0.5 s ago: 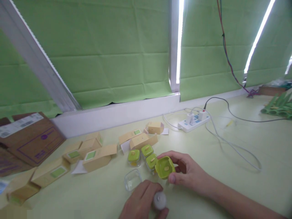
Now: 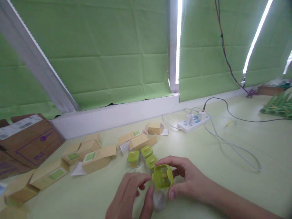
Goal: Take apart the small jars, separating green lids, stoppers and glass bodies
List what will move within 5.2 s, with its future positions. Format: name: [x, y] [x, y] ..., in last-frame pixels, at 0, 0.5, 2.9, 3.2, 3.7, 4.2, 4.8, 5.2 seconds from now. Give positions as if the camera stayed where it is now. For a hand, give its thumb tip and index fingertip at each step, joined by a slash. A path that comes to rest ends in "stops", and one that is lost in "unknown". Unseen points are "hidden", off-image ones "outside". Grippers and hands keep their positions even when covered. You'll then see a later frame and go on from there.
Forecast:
green square lid: [162, 176] [165, 191] [166, 177] [169, 179] [170, 175] [173, 179] [159, 191] [159, 195]
clear glass jar body: [131, 173] [131, 173] [131, 173] [131, 173] [132, 182] [131, 186] [128, 199] [124, 199]
small yellow clip: [164, 176] hidden hidden [143, 205] stops
right hand: [168, 204]/[156, 167] outside/[151, 182] [166, 193]/[159, 168] [173, 197]/[164, 175] [174, 195]/[165, 170] [177, 200]/[164, 174] outside/[145, 186] [161, 172]/[160, 173]

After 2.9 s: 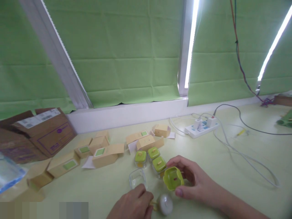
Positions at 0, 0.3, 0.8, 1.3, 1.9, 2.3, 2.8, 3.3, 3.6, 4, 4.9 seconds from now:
green square lid: [173, 179] [176, 182] [177, 178] [180, 182] [166, 193] [167, 196] stops
clear glass jar body: [138, 179] [138, 179] [141, 179] [140, 183] [135, 196] [132, 195] [131, 191] [131, 188] stops
green square lid: [159, 164] [159, 164] [159, 164] [159, 164] [159, 164] [159, 164] [156, 166] [169, 162] [170, 173] [180, 157] [177, 162]
clear glass jar body: [159, 172] [159, 172] [159, 172] [159, 172] [159, 172] [159, 172] [156, 175] [165, 170] [165, 183] [151, 172] [161, 172]
white rounded stopper: hidden hidden hidden hidden hidden hidden hidden [164, 166] [165, 179] [175, 157] [172, 164]
right hand: [173, 195]/[167, 170] [180, 200]/[171, 177] [180, 198]/[172, 173] [184, 204]/[171, 176] outside/[151, 185] [169, 173]/[167, 175] [156, 164]/[159, 170] [176, 159]/[176, 167] [176, 164]/[178, 172] [185, 151]/[185, 158] [183, 155]/[182, 163]

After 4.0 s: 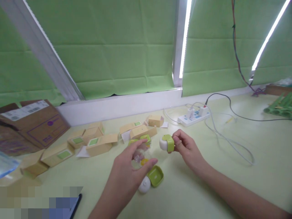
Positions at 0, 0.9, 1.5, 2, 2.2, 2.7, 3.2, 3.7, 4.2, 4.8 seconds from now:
green square lid: [169, 144] [166, 148] [165, 155] [164, 159] [164, 159] [163, 160] [169, 137] [170, 139] [163, 153] [160, 163]
clear glass jar body: [140, 158] [149, 158] hidden hidden hidden hidden hidden hidden hidden hidden
white rounded stopper: [163, 144] [160, 150] [160, 158] [158, 161] [159, 161] [152, 155] [155, 144] [166, 152] hidden hidden
small yellow clip: hidden hidden hidden hidden hidden hidden hidden hidden [162, 151] [159, 163]
left hand: [154, 158]/[148, 142] [163, 155]/[158, 142] [158, 166]/[161, 151] [156, 166]/[162, 158] [157, 164]/[161, 159] [156, 159]/[151, 150] [159, 147]/[158, 137] [167, 156]/[168, 152] [162, 160]/[164, 145] [155, 171]/[156, 156]
right hand: [173, 138]/[174, 145] [170, 141]/[170, 149] [163, 152]/[153, 148] [162, 161]/[151, 150] [162, 159]/[150, 151] [159, 171]/[154, 152] [170, 140]/[171, 133] [173, 137]/[170, 135] [170, 165]/[161, 140] [159, 175]/[157, 168]

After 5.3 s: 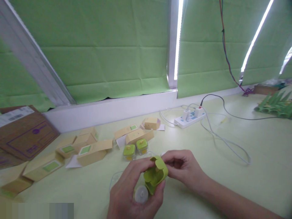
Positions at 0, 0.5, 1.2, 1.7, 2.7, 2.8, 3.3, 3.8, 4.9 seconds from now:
green square lid: [157, 172] [156, 169] [159, 182] [161, 181] [173, 143] [172, 146] [172, 175] [168, 171] hidden
small yellow clip: hidden hidden hidden hidden [144, 164] [144, 164] [143, 173] [140, 171] [140, 171]
green square lid: [129, 150] [129, 150] [129, 150] [129, 150] [129, 150] [129, 150] [129, 150] [130, 149] [160, 172]
clear glass jar body: [130, 157] [130, 157] [130, 157] [130, 157] [130, 157] [130, 157] [130, 157] [131, 157] [151, 178]
left hand: [155, 179]/[156, 167] [152, 180]/[158, 169] [150, 185]/[158, 181] [151, 182]/[159, 179] [139, 168]/[139, 167] [140, 168]/[140, 168] [140, 171]/[145, 169] [130, 153]/[128, 145] [151, 182]/[155, 157]
right hand: [159, 175]/[157, 167] [161, 187]/[152, 157] [165, 209]/[153, 171] [163, 204]/[155, 170] [178, 140]/[168, 136] [176, 142]/[166, 138] [171, 193]/[170, 175] [165, 181]/[165, 165] [161, 162]/[171, 176]

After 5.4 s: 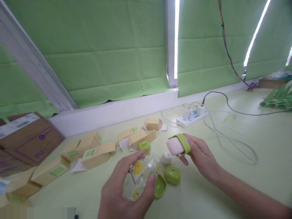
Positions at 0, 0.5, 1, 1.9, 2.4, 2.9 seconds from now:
green square lid: [182, 144] [173, 153] [171, 156] [168, 165] [165, 166] [165, 170]
clear glass jar body: [144, 170] [134, 162] stops
pale pink rounded stopper: [175, 146] [165, 155] [163, 158] [161, 170] [160, 174] [147, 167]
left hand: [147, 173]/[144, 155] [138, 159]/[138, 150] [137, 160]/[134, 150] [154, 178]/[158, 163] unknown
right hand: [182, 139]/[183, 157] [176, 147]/[177, 164] [175, 149]/[176, 167] [167, 175]/[155, 152] [168, 173]/[154, 161] [164, 195]/[156, 161]

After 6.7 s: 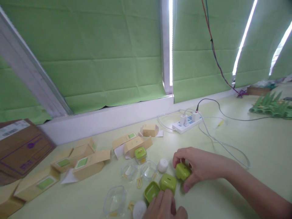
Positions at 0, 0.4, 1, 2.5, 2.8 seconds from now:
green square lid: [140, 153] [140, 153] [142, 146] [158, 172] [160, 174]
clear glass jar body: [141, 160] [141, 160] [139, 154] [138, 199] [140, 202]
right hand: [185, 192]/[177, 170] [166, 162]/[166, 157] [144, 143]/[144, 146] [156, 178]/[149, 169] [158, 182]/[148, 171]

